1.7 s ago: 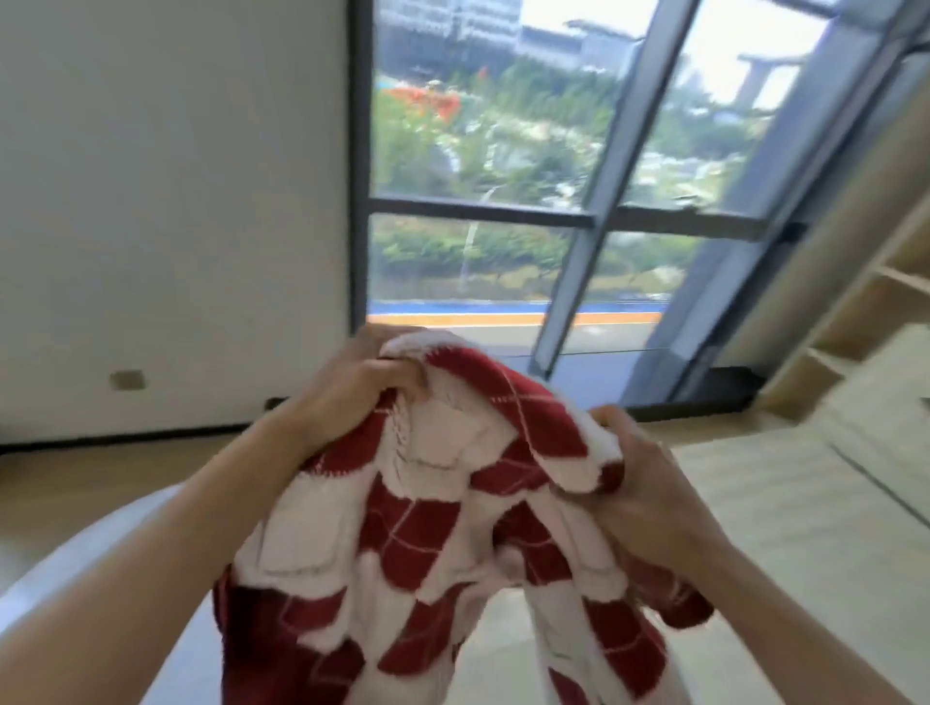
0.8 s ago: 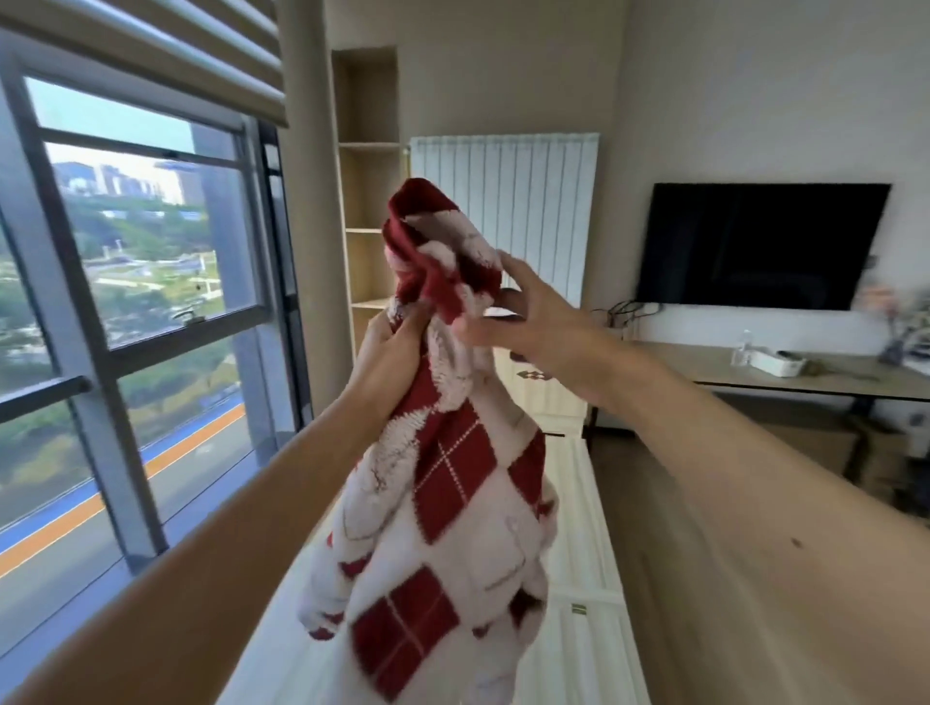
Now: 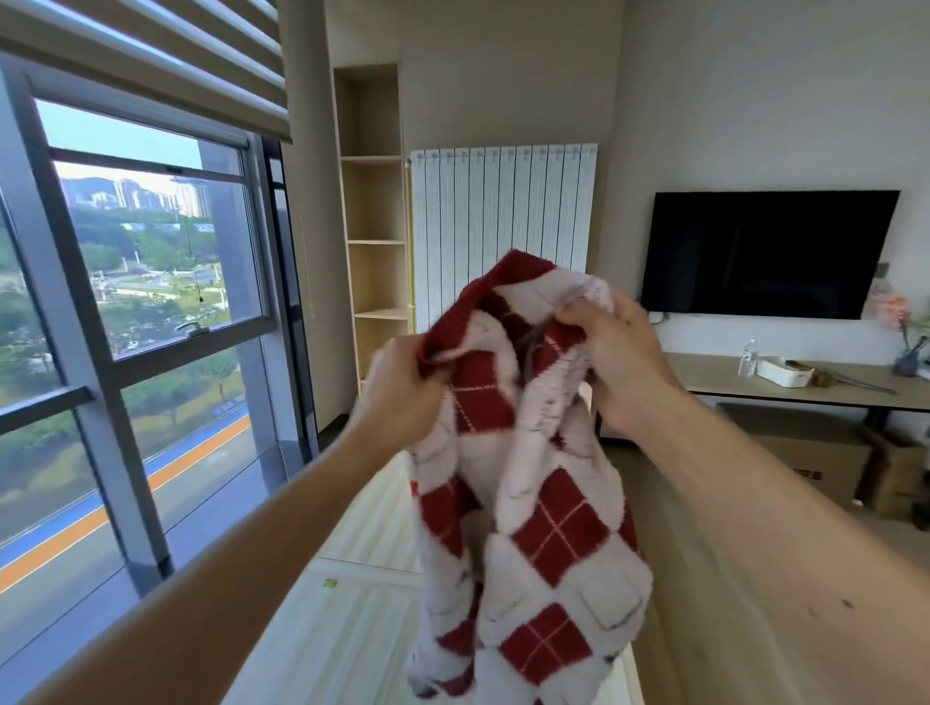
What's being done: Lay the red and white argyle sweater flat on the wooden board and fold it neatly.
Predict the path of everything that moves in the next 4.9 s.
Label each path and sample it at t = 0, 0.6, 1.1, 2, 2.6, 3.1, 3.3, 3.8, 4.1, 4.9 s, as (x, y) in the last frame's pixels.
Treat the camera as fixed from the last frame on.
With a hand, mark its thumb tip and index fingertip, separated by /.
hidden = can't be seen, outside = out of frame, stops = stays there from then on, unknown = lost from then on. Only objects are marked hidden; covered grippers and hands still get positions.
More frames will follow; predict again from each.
red and white argyle sweater: (520, 487) (454, 538) (517, 517) (433, 498) (420, 635) outside outside outside outside outside
left hand: (447, 366)/(462, 372) (503, 352)/(510, 346) (513, 346)/(497, 353) (353, 306)/(357, 295) (284, 538)/(273, 555) (363, 565)/(357, 578) (384, 592)/(376, 574) outside outside outside
right hand: (558, 318)/(548, 307) (591, 332)/(580, 339) (529, 311)/(546, 272) (588, 382)/(585, 374) (557, 545)/(557, 563) (514, 588)/(530, 606) (498, 591)/(515, 577) outside outside outside

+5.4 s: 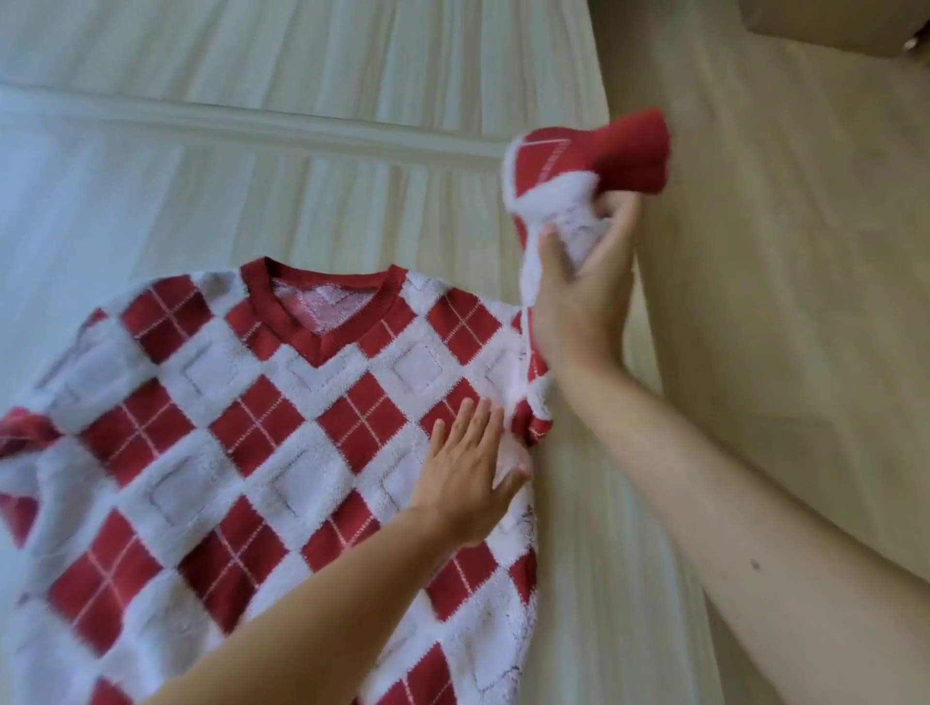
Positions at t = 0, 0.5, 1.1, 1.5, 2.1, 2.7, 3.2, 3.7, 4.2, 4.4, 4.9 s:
red and white argyle sweater: (291, 487) (286, 504) (177, 490) (146, 482) (287, 498) (308, 512) (213, 441) (302, 501) (258, 520) (120, 561) outside
left hand: (530, 461)/(498, 399) (54, 535)/(13, 523) outside (44, 381)/(110, 376) (187, 419)/(199, 380) (230, 373)/(225, 292) (48, 336)/(25, 329) (158, 493)/(89, 445) (89, 524)/(82, 494) outside unknown
right hand: (551, 229)/(582, 211) (313, 436)/(333, 381) (174, 453)/(202, 384) (265, 309)/(253, 331) (407, 342)/(432, 321) (400, 386)/(429, 335) (369, 355)/(404, 337) (429, 481)/(493, 413) (367, 489)/(404, 452) (281, 458)/(296, 422) outside

